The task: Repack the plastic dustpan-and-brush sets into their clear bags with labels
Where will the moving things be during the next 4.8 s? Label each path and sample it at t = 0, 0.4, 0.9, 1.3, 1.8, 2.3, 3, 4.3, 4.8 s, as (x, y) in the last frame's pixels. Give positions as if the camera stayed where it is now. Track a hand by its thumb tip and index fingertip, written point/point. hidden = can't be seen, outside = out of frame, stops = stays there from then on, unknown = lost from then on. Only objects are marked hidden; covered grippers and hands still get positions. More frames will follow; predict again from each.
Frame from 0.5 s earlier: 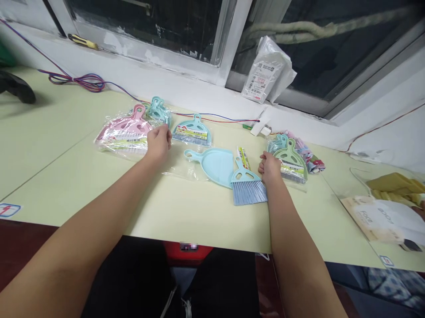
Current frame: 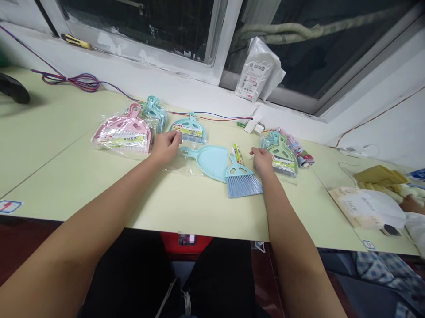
light blue dustpan: (212, 162) (212, 162) (213, 163) (213, 172) (215, 180) (214, 180) (212, 178) (211, 179) (213, 175)
light blue hand brush: (241, 178) (238, 180) (241, 176) (227, 176) (218, 175) (217, 174) stops
left hand: (181, 134)/(179, 145) (188, 146)/(190, 143) (188, 158)/(195, 150) (191, 164)/(201, 157) (194, 168)/(205, 161) (203, 163)/(202, 161) (203, 166)/(202, 161) (201, 164)/(200, 160) (198, 162)/(198, 158)
right hand: (252, 147)/(251, 154) (236, 170)/(240, 169) (238, 165)/(239, 157) (224, 166)/(216, 157) (214, 169)/(205, 160) (210, 171)/(203, 160) (208, 171)/(202, 160) (206, 172)/(201, 164) (241, 157)/(245, 155)

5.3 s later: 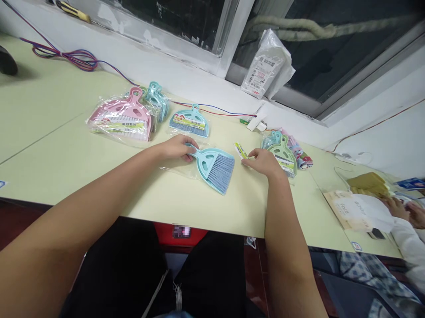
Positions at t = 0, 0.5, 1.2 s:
yellow-green paper label: (242, 153) (242, 153) (231, 147)
right hand: (244, 160)/(249, 158) (245, 162)/(245, 163) (235, 148)/(230, 147)

